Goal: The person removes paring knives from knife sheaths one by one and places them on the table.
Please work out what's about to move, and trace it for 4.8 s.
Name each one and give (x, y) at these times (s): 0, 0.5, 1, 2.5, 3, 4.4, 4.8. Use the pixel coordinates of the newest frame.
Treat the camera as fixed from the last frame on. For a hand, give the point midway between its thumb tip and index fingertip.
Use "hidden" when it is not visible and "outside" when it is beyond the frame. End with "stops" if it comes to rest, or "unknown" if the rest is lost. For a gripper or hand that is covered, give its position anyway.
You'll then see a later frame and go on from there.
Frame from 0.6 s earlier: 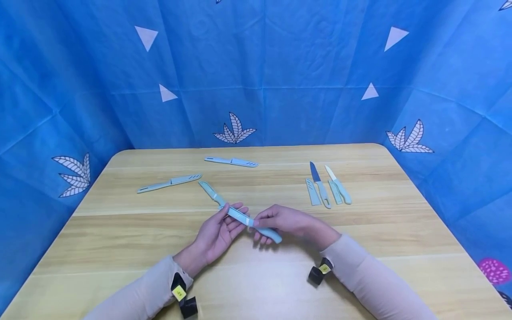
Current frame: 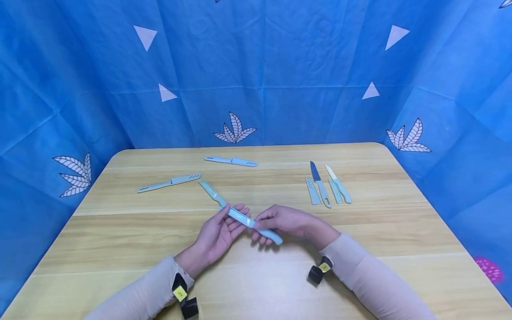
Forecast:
blue-handled paring knife with pale blade: (256, 225) (257, 226) (257, 226) (261, 226) (263, 225) (267, 225) (269, 223)
light blue knife sheath: (239, 217) (240, 217) (239, 217) (235, 214) (233, 213) (231, 210) (229, 208)
left hand: (231, 206) (231, 206) (230, 207) (227, 204) (226, 203) (222, 201) (220, 199)
right hand: (250, 231) (250, 232) (251, 232) (256, 232) (257, 232) (263, 231) (265, 230)

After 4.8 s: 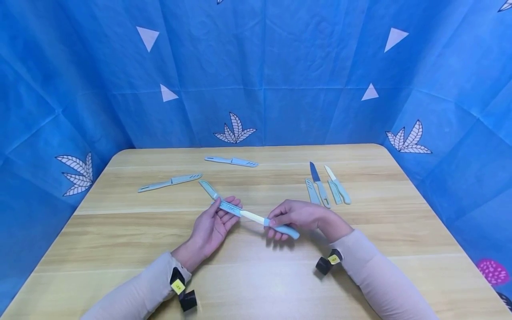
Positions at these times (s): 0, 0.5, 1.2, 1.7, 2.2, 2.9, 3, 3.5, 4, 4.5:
blue-handled paring knife with pale blade: (269, 222) (273, 219) (279, 206) (282, 199) (285, 193) (289, 187) (290, 186) (293, 182) (296, 180) (298, 178)
light blue knife sheath: (230, 208) (227, 203) (234, 198) (237, 195) (243, 189) (250, 184) (252, 185) (257, 181) (264, 179) (268, 178)
left hand: (221, 198) (218, 193) (225, 187) (230, 184) (237, 177) (246, 173) (248, 174) (254, 170) (261, 168) (266, 167)
right hand: (265, 229) (269, 225) (275, 211) (278, 203) (280, 197) (284, 190) (285, 189) (288, 184) (291, 182) (293, 180)

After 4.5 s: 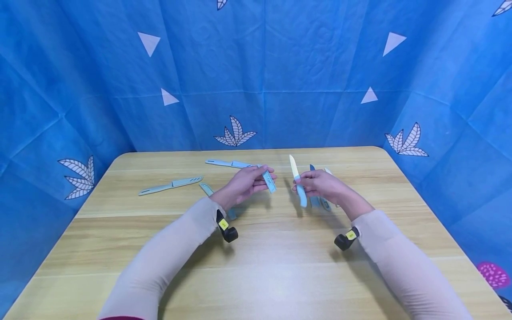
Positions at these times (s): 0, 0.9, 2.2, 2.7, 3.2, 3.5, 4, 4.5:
light blue knife sheath: (269, 180) (279, 182) (286, 186) (287, 190) (290, 192) stops
left hand: (266, 169) (277, 171) (285, 175) (286, 178) (288, 181) stops

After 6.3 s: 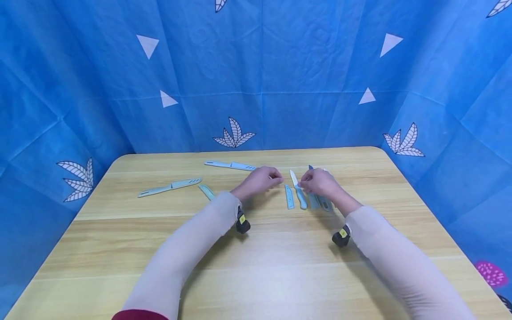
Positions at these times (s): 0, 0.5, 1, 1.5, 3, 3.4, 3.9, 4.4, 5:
left hand: (280, 181) (271, 180) (262, 182) (248, 182) (210, 192) (207, 194) (207, 195) (206, 198) (207, 200)
right hand: (298, 184) (291, 182) (277, 185) (265, 187) (233, 202) (225, 205) (221, 208) (225, 210) (230, 208)

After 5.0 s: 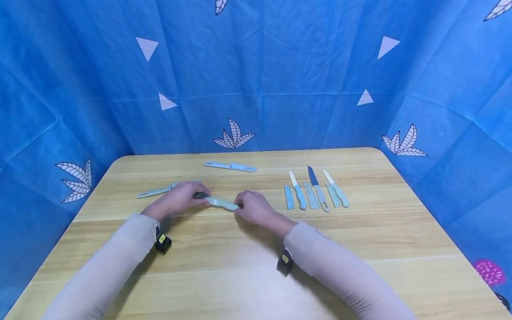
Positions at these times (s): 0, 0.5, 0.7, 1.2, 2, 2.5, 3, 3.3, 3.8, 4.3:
mint-handled paring knife with pale blade: (218, 203) (219, 200) (219, 197) (219, 195) (229, 203) (235, 207) (239, 211) (242, 212) stops
mint green knife sheath: (205, 198) (207, 197) (207, 195) (206, 194) (217, 199) (222, 204) (226, 207) (228, 209) stops
left hand: (207, 201) (207, 198) (207, 197) (206, 196) (216, 201) (220, 206) (223, 208) (223, 206) (219, 200) (220, 202)
right hand: (231, 209) (234, 204) (234, 201) (234, 198) (232, 202) (234, 212) (237, 216) stops

